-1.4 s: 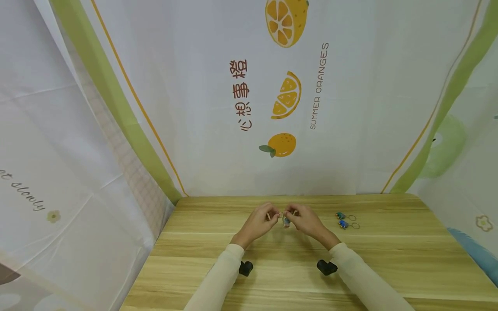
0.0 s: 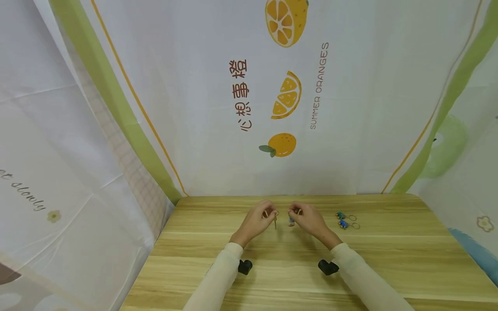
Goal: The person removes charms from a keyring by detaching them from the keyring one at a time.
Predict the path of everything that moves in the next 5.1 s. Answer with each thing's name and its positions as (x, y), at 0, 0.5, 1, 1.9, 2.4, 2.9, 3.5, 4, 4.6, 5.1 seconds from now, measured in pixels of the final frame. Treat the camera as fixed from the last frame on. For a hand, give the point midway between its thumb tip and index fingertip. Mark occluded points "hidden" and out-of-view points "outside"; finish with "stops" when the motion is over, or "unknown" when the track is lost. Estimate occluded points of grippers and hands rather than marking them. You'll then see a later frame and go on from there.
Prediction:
light blue and pink figure charm: (292, 220) (293, 218) (298, 219) (315, 219) (323, 220) (335, 226) (344, 229) (347, 230) (349, 230) (351, 230)
silver key on a keyring: (275, 221) (275, 219) (272, 220) (268, 220) (266, 220) (265, 220) (264, 220) (264, 221) (257, 223) (252, 224)
left hand: (274, 214) (273, 214) (270, 213) (265, 214) (264, 213) (262, 214) (262, 214) (260, 215) (250, 217) (246, 220)
right hand: (285, 213) (288, 211) (294, 212) (311, 211) (322, 213) (334, 217) (345, 220) (351, 223) (356, 225) (359, 224)

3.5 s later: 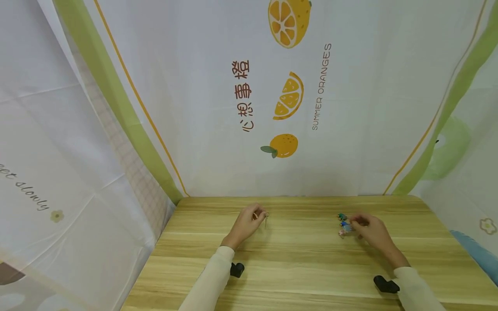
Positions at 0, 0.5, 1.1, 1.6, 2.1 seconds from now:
silver key on a keyring: (265, 221) (265, 222) (258, 224) (254, 224) (254, 224)
left hand: (264, 215) (261, 216) (252, 217) (247, 221) (245, 220)
right hand: (347, 222) (352, 224) (357, 226) (361, 226) (364, 227)

